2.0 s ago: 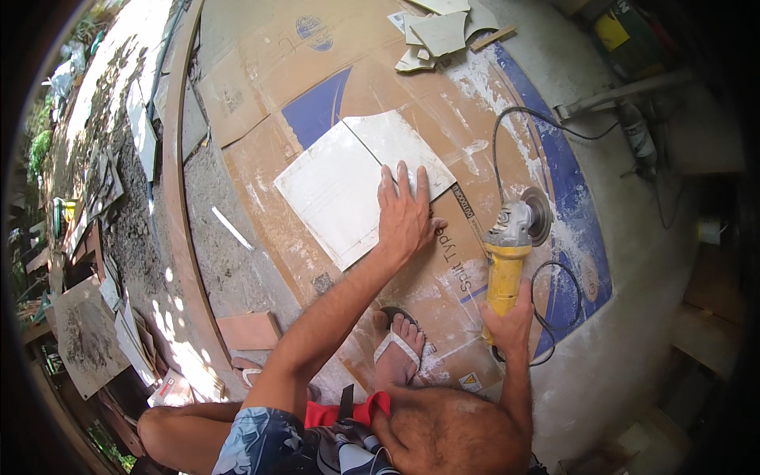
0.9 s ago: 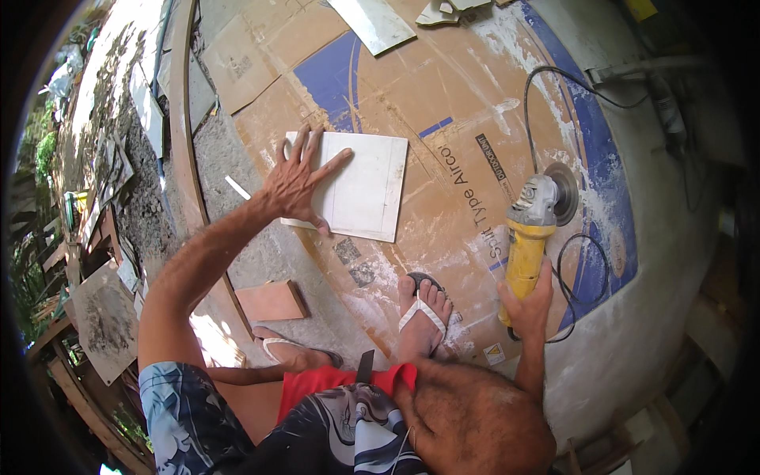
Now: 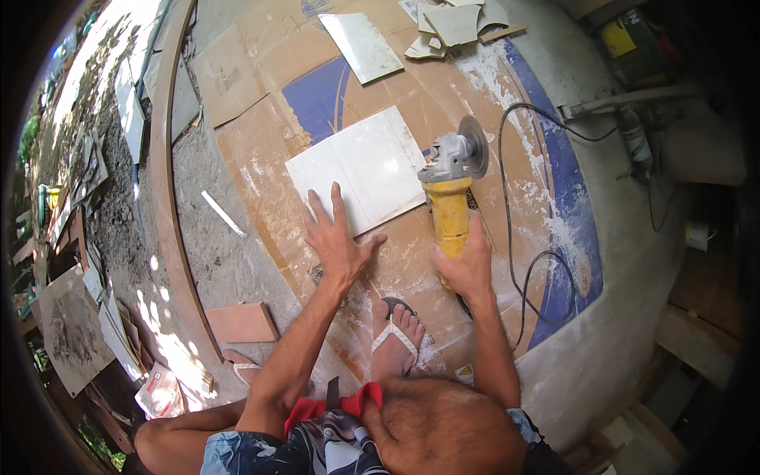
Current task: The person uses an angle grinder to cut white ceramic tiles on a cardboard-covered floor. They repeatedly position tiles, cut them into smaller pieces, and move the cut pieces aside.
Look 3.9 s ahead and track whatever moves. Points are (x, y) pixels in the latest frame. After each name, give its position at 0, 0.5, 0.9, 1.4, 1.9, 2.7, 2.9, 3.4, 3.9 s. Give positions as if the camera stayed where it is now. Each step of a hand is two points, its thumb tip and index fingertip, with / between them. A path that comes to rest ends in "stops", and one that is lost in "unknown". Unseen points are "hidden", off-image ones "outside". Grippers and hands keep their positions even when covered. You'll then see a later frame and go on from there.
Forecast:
yellow angle grinder: (449, 196) (371, 143) stops
left hand: (381, 232)/(327, 185) (359, 136)/(354, 139) stops
right hand: (434, 245)/(458, 215) (375, 196)/(395, 167) stops

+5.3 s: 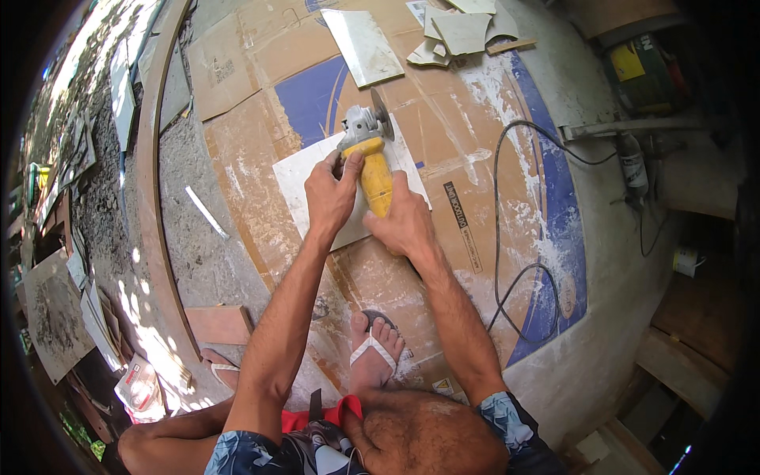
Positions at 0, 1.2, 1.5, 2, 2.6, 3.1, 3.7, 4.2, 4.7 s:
yellow angle grinder: (370, 158) (375, 171) (377, 171) (380, 177) (383, 185) (385, 191) (388, 198) (390, 204) (392, 208)
left hand: (360, 151)/(350, 155) (365, 163)/(355, 170) (366, 164)/(355, 166) (368, 171)/(358, 171) (371, 180)/(359, 182) (374, 187)/(362, 185) (376, 194)/(363, 195) (378, 200)/(365, 200) (380, 205)/(366, 203)
right hand: (369, 216)/(394, 188) (374, 226)/(398, 198) (377, 226)/(400, 197) (380, 231)/(402, 203) (383, 240)/(406, 210) (386, 246)/(408, 216) (388, 252)/(410, 222) (389, 257)/(412, 226) (391, 261)/(414, 234)

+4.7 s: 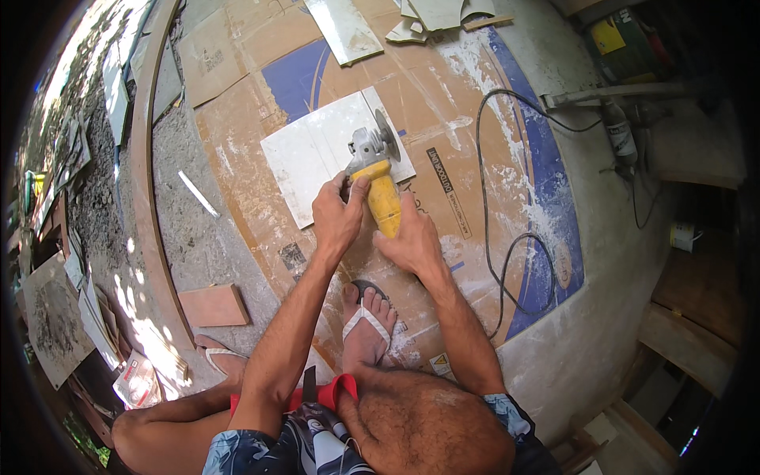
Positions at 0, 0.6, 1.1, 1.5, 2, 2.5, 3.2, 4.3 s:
yellow angle grinder: (378, 180) (380, 187) (383, 192) (385, 196) (387, 201) (389, 205) (405, 235) (474, 250)
left hand: (365, 177)/(352, 179) (368, 184)/(353, 187) (370, 189)/(355, 189) (372, 193)/(357, 192) (375, 199)/(361, 195) (378, 204)/(363, 199) (385, 235)/(373, 221) (313, 203)/(379, 139)
right hand: (379, 234)/(401, 206) (381, 241)/(403, 212) (384, 244)/(406, 217) (386, 249)/(407, 220) (389, 252)/(410, 224) (392, 256)/(412, 227) (406, 283)/(425, 254) (445, 289)/(469, 268)

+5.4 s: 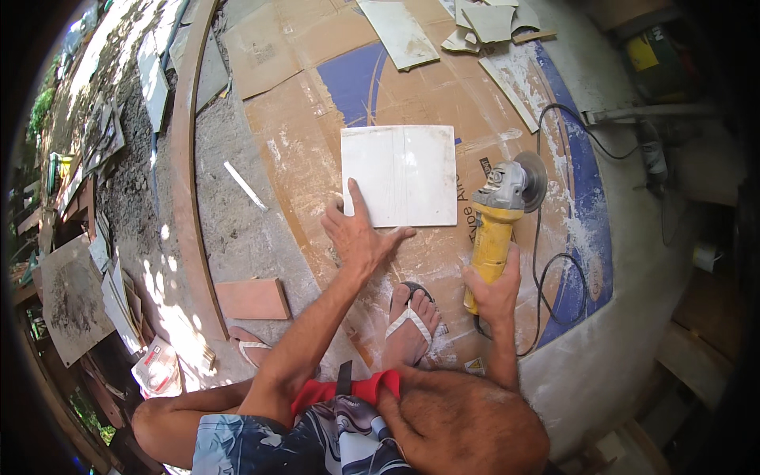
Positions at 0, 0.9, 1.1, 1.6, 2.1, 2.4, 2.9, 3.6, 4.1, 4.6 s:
yellow angle grinder: (496, 226) (391, 133) (390, 132) (391, 132) (392, 131) (392, 132) (392, 132) (394, 136) (397, 141) (399, 146)
large white ceramic tile: (399, 176) (432, 152) stops
left hand: (409, 238)/(349, 185) (379, 123)/(381, 127) (377, 123)/(379, 124) (377, 120)/(383, 126) (378, 122)/(380, 126) (379, 122)/(378, 125) (379, 121)/(381, 128) (381, 124)/(383, 133) (384, 131)/(385, 139) (385, 136)/(386, 142)
right hand: (467, 268)/(492, 245) (391, 185)/(414, 162) (390, 184)/(413, 162) (390, 184)/(413, 161) (390, 184)/(413, 161) (390, 184)/(413, 161) (390, 186)/(414, 163) (393, 188)/(416, 167) (396, 194)/(419, 172) (397, 199)/(420, 177)

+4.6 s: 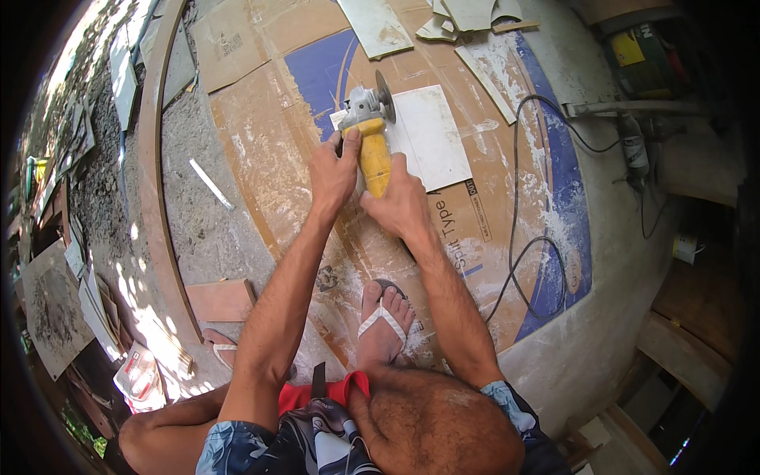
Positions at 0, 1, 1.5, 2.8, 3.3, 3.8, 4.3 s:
yellow angle grinder: (370, 139) (375, 151) (376, 156) (381, 172) (384, 178) (386, 183) (389, 188)
left hand: (356, 128)/(357, 135) (360, 140)/(358, 146) (363, 147)/(360, 158) (368, 164)/(360, 185) (370, 169)/(363, 185) (372, 176)/(369, 181) (374, 182)/(370, 186)
right hand: (368, 194)/(393, 171) (371, 204)/(396, 180) (373, 212)/(399, 187) (380, 227)/(402, 202) (382, 233)/(404, 206) (383, 238)/(406, 210) (385, 242)/(407, 217)

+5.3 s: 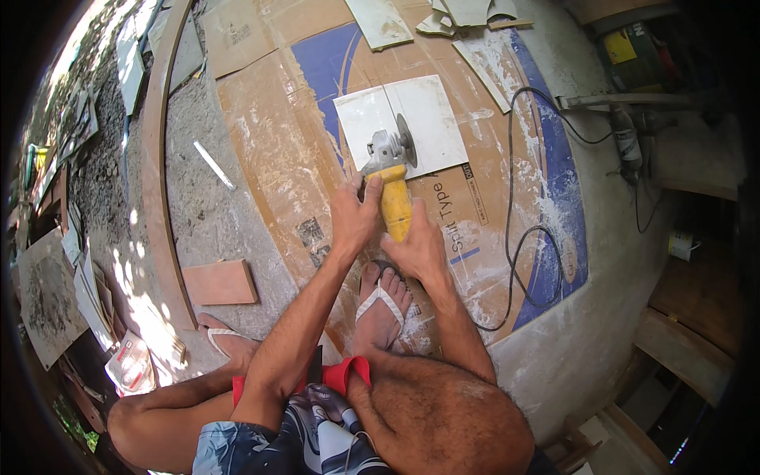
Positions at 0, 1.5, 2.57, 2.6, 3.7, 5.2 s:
yellow angle grinder: (391, 184) (394, 197) (397, 210) (398, 210) (474, 240) (372, 117)
small rectangular white tile piece: hidden (366, 135) (366, 135) (366, 135) (253, 78) (242, 88)
left hand: (378, 178)/(370, 185) (383, 191)/(374, 197) (385, 205)/(377, 206) (385, 206)/(378, 206) (302, 125)/(293, 85) (362, 115)/(364, 115)
right hand: (388, 237)/(411, 212) (391, 248)/(415, 221) (394, 262)/(417, 235) (395, 263)/(418, 236) (446, 279)/(474, 262) (368, 172)/(395, 146)

